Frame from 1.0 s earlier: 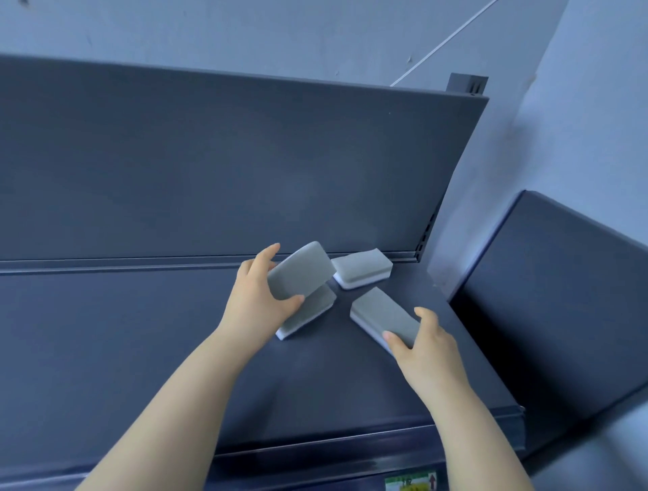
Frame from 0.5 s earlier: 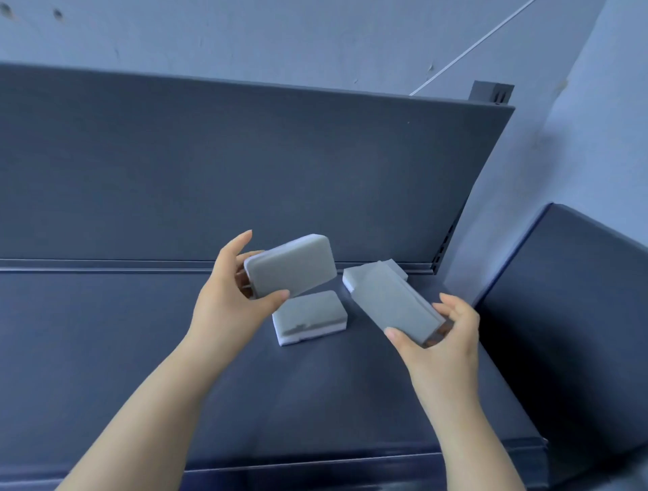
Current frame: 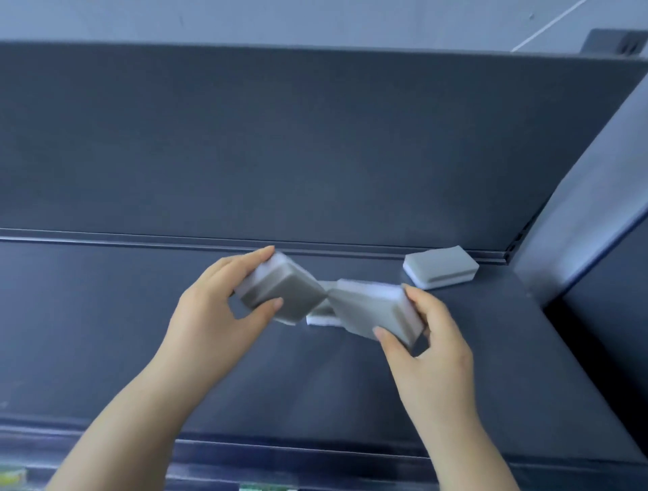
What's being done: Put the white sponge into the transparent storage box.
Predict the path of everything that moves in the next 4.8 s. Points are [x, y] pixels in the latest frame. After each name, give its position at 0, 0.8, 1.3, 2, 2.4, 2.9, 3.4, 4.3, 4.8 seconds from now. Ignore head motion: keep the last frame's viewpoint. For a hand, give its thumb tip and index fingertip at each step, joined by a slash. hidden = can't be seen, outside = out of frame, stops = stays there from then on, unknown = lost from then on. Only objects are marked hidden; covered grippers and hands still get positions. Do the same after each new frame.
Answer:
white-grey sponge: [281, 289] outside outside outside outside outside outside hidden hidden
white-grey sponge: [375, 311] outside outside outside outside outside outside hidden hidden
left hand: [280, 304]/[279, 250] outside outside outside outside outside outside outside outside
right hand: [377, 330]/[398, 290] outside outside outside outside outside outside outside outside

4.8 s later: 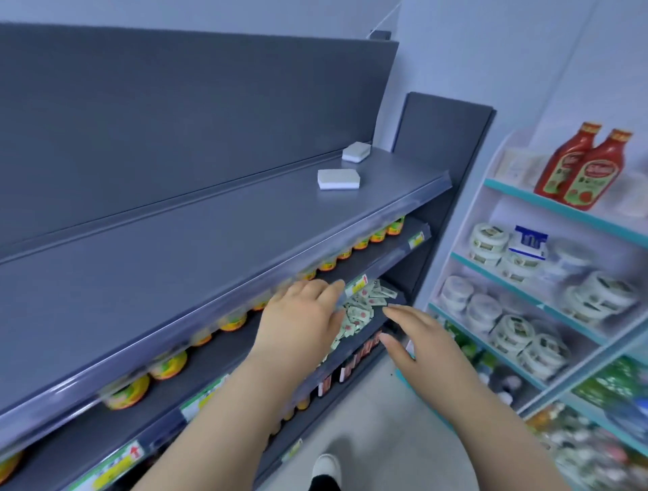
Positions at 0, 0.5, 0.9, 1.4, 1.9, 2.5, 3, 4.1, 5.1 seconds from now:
white-grey sponge: [338, 179] [338, 179] [346, 169] [340, 171] [343, 168] [333, 164] [332, 158] outside hidden
white-grey sponge: [356, 152] [356, 152] [356, 152] [357, 150] [346, 167] [346, 171] [346, 163] [104, 416] outside
left hand: [336, 316]/[332, 293] [355, 204]/[355, 185] [343, 196]/[345, 183] [334, 193]/[340, 172] [345, 168]/[338, 162] [336, 170]/[326, 166] [337, 165]/[320, 156] outside unknown
right hand: [379, 335]/[379, 305] [407, 197]/[405, 182] [390, 161]/[383, 152] [367, 156]/[354, 149] [357, 152]/[350, 144] [359, 164]/[353, 158] [358, 153]/[349, 143] [105, 410]/[2, 396] unknown

